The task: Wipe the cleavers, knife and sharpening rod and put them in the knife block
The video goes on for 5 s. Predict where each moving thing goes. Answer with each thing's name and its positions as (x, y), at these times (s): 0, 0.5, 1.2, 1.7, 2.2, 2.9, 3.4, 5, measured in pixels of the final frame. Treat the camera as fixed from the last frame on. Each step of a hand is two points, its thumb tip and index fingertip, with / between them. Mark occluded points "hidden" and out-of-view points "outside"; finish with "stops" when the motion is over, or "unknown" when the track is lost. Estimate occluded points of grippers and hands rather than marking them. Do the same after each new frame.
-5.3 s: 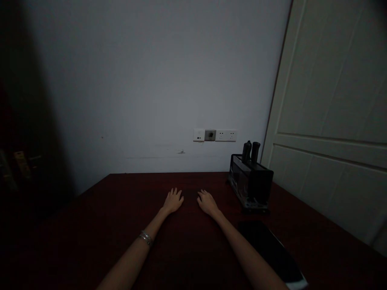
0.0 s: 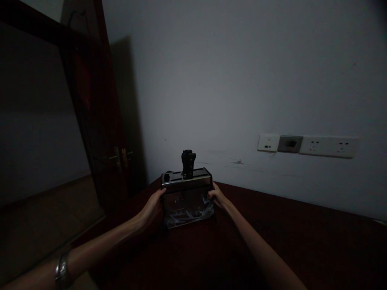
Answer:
black knife block: (187, 199) (189, 199) (185, 201) (186, 203) (186, 205) (195, 210) stops
black cloth with white trim: hidden hidden hidden hidden hidden hidden outside (231, 267)
left hand: (168, 190)/(173, 187) (170, 199)/(168, 179) (177, 203)/(165, 184) (177, 205)/(168, 191) (179, 207)/(174, 196) (199, 186)/(200, 180) outside (228, 232)/(236, 237)
right hand: (211, 196)/(203, 178) (211, 195)/(204, 182) (202, 178)/(202, 181) (202, 175)/(200, 176) (201, 173)/(199, 174) (261, 209)/(253, 204) (384, 280)/(356, 263) (281, 247)/(271, 230)

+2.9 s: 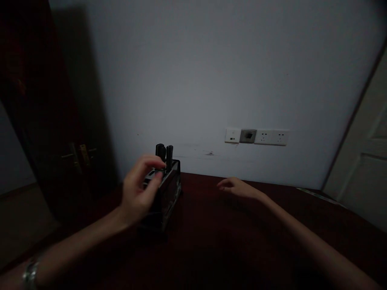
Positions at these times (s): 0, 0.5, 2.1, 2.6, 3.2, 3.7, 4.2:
black cloth with white trim: hidden outside (195, 243) (193, 236) (193, 236) (193, 236) (179, 250)
left hand: (161, 173)/(162, 167) outside (193, 213)/(200, 216) (138, 214)/(137, 199) (152, 225)/(156, 209) (151, 223)/(158, 209) unknown
right hand: (223, 191)/(217, 188) (296, 225)/(283, 219) (238, 219)/(231, 207) (160, 239)/(177, 193) (152, 231)/(171, 191) unknown

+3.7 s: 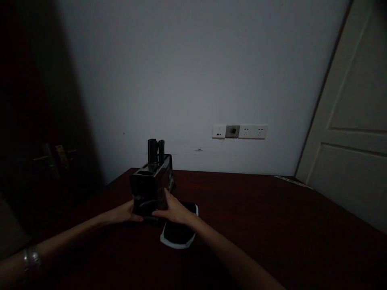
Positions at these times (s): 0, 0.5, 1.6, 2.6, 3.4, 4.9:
black cloth with white trim: (180, 228) (171, 239) (126, 255) stops

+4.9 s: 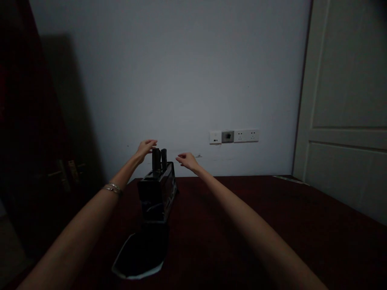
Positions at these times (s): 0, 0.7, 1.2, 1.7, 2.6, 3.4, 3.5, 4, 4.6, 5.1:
large cleaver: (164, 159) (165, 156) (167, 139) (211, 132) (217, 210) (235, 218) stops
small cleaver with hole in blade: (155, 160) (155, 160) (155, 160) (155, 160) (155, 160) (154, 159) (155, 159) (154, 154) (148, 134) (152, 92)
left hand: (157, 141)/(158, 142) (154, 158)/(159, 155) (154, 158)/(159, 156) (154, 142)/(157, 138) (154, 152)/(160, 147) (156, 156)/(159, 154) (156, 155)/(159, 153) (154, 145)/(157, 144) (144, 110)/(144, 109) (144, 52)/(147, 52)
right hand: (177, 159)/(178, 157) (162, 155)/(163, 156) (164, 120)/(165, 121) (210, 123)/(205, 119) (223, 238)/(217, 237) (247, 248)/(237, 247) (247, 248)/(237, 247) (249, 253)/(240, 250) (248, 253)/(237, 252) (251, 256)/(233, 247)

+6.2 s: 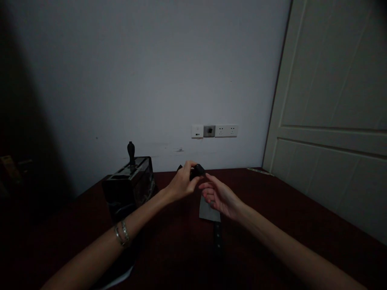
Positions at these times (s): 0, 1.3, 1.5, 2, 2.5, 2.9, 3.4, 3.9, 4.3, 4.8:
large cleaver: (212, 217) (212, 217) (212, 217) (212, 217) (212, 217) (209, 212) (208, 209) (203, 203) stops
small cleaver with hole in blade: (192, 172) (186, 197) (185, 201) stops
left hand: (199, 178)/(198, 169) (184, 232)/(189, 222) (183, 233)/(187, 225) (182, 238)/(190, 227) (181, 237)/(187, 231) (185, 243)/(197, 233) (184, 237)/(197, 228) (186, 237)/(198, 226) (184, 236)/(197, 225) (151, 153)/(154, 142)
right hand: (206, 174)/(200, 187) (182, 211)/(188, 219) (182, 213)/(186, 221) (182, 215)/(185, 224) (190, 221)/(192, 233) (218, 222)/(223, 221) (212, 223)/(213, 211) (211, 216)/(209, 202) (211, 217)/(210, 201) (217, 199)/(218, 195)

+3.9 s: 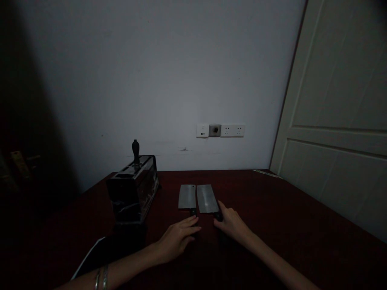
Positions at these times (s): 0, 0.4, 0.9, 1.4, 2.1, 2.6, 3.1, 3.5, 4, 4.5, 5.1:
black-handled sharpening rod: (136, 151) (136, 151) (136, 152) (135, 152) (132, 131) (170, 103) (229, 189) (230, 194) (235, 204) (234, 210) (231, 210)
left hand: (191, 240)/(203, 229) (188, 239)/(202, 228) (156, 152)/(159, 141) (145, 149)/(141, 145) (142, 113)/(140, 112) (179, 74)/(181, 73) (251, 216)/(254, 213) (242, 228)/(248, 218) (188, 200)/(193, 200) (169, 191)/(172, 190) (167, 194)/(169, 192)
right hand: (216, 219)/(214, 204) (216, 220)/(216, 204) (223, 202)/(224, 198) (225, 206)/(221, 207) (226, 206)/(222, 207) (224, 203)/(220, 207) (232, 200)/(225, 202) (231, 197)/(230, 204) (232, 207)/(241, 215) (233, 212)/(237, 217) (232, 214)/(235, 217)

